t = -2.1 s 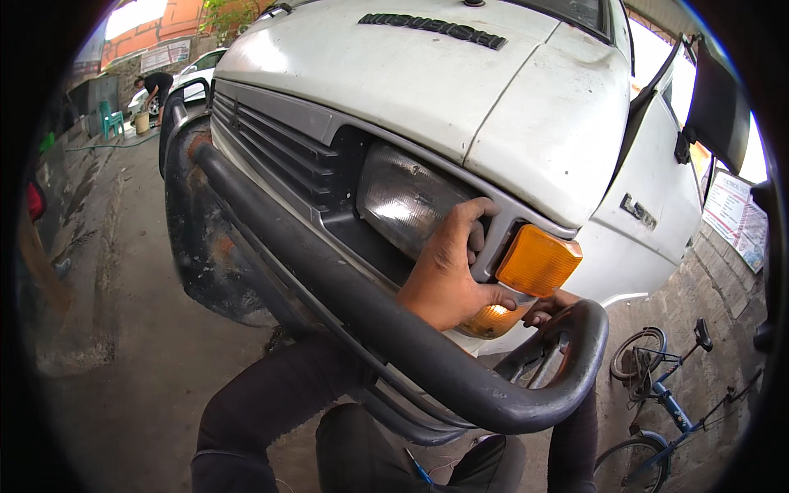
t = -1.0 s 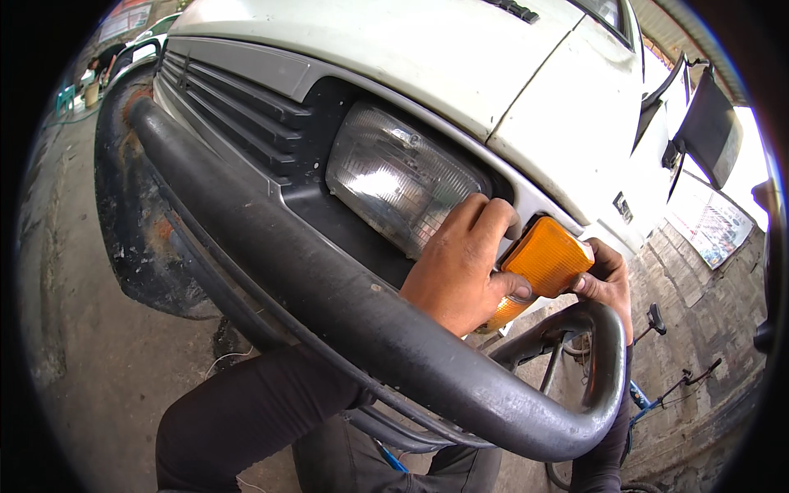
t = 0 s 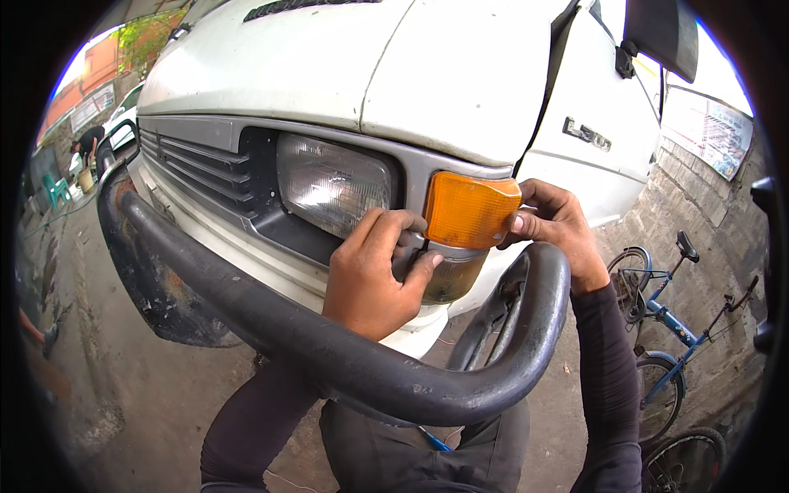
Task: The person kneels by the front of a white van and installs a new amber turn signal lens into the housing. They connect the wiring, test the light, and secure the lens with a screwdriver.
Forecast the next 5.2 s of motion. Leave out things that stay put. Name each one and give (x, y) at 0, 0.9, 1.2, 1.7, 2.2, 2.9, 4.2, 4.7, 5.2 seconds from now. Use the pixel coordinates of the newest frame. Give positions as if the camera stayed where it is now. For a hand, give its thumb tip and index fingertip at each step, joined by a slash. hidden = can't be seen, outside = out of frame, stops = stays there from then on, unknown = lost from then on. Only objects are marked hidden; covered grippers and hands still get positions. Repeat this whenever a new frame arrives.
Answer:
amber turn signal lens assembly: (466, 229) (467, 226) (463, 228) (451, 226) (453, 188) (438, 179) (435, 165) (445, 268) (456, 271)
left hand: (436, 262)/(421, 227) (437, 265)/(406, 218) (444, 271)/(455, 182) (447, 265)/(436, 180) (447, 270)/(450, 202) (439, 296)/(432, 228) (428, 300)/(434, 232) (415, 277)/(391, 228) (428, 282)/(406, 236)
right hand: (506, 223)/(500, 204) (502, 233)/(500, 212) (496, 231)/(496, 214) (479, 232)/(482, 211) (466, 220)/(469, 206) (456, 241)/(466, 232) (465, 252)/(468, 253) (525, 258)/(472, 253) (527, 249)/(488, 250)

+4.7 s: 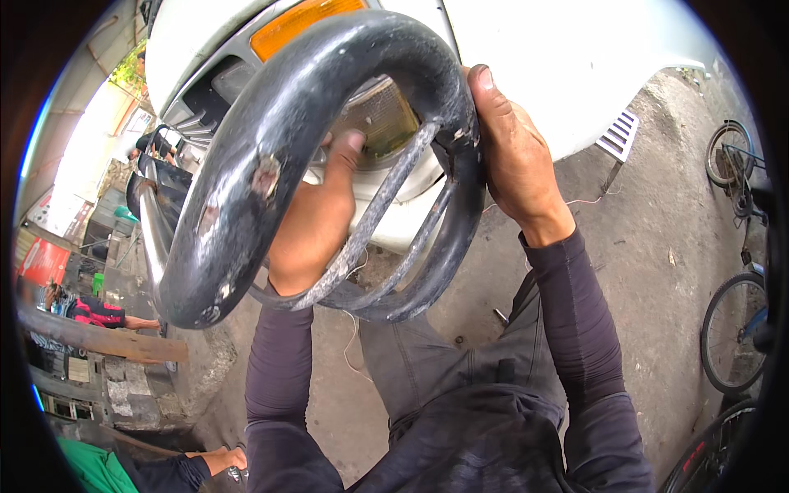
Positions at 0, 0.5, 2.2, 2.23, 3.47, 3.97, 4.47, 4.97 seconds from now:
amber turn signal lens assembly: (376, 120) (380, 120) (334, 59) (333, 60) (412, 56) (406, 53) (413, 52) (421, 51)
left hand: (355, 141)/(300, 104) (363, 143)/(312, 105) (349, 107)/(310, 55) (350, 107)/(311, 54) (338, 129)/(330, 79) (387, 148)/(394, 122) (376, 153)/(374, 127) (373, 151)/(371, 116)
right hand: (485, 69)/(424, 89) (473, 52)/(428, 77) (429, 33)/(429, 13) (427, 31)/(427, 11) (446, 13)/outside (445, 15)/(444, 6) (451, 17)/(451, 11) (452, 16)/(458, 11)

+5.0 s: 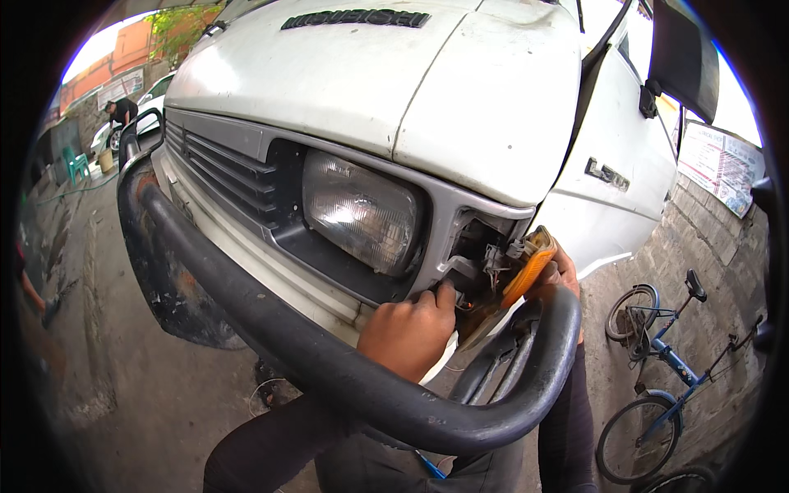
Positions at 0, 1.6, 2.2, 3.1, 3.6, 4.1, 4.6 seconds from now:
amber turn signal lens assembly: (524, 279) (523, 248) (523, 248) (523, 248) (523, 248) (523, 248) (510, 257)
light bulb in wired white socket: (461, 302) hidden (443, 346) (442, 346) (451, 351) (429, 327) hidden
left hand: (433, 316)/(441, 288) (424, 332)/(434, 319) (410, 328)/(428, 318) (428, 332)/(424, 326) (432, 333)/(434, 323) (423, 324)/(425, 302) (433, 314)/(435, 296)
right hand: (549, 266)/(523, 236) (544, 319)/(538, 300) (466, 365)/(476, 353) (458, 366)/(469, 363) (455, 376)/(487, 356) (482, 380)/(513, 356) (472, 351)/(532, 298)

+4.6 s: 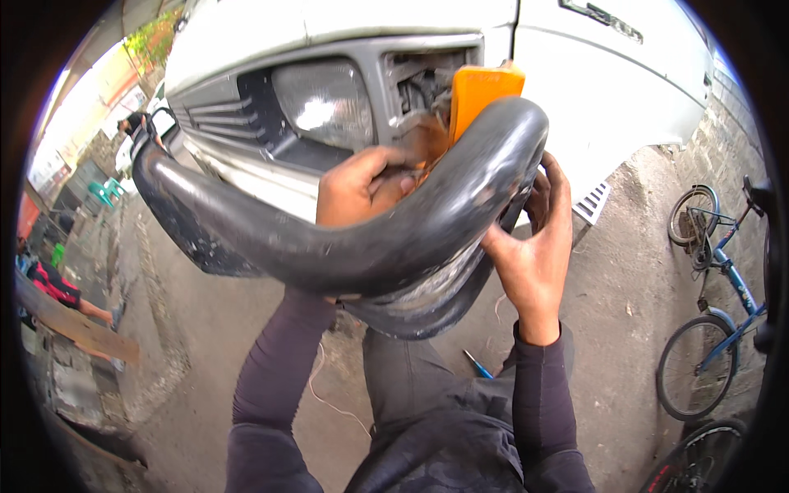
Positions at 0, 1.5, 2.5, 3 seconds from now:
amber turn signal lens assembly: (478, 99) (512, 155) (478, 67) (463, 119)
left hand: (410, 179)/(411, 161) (464, 168)/(461, 149) (437, 200)/(433, 185) (429, 176)/(418, 176)
right hand: (460, 215)/(537, 153) (514, 185)/(524, 165) (512, 194)/(521, 155) (500, 199)/(517, 137)

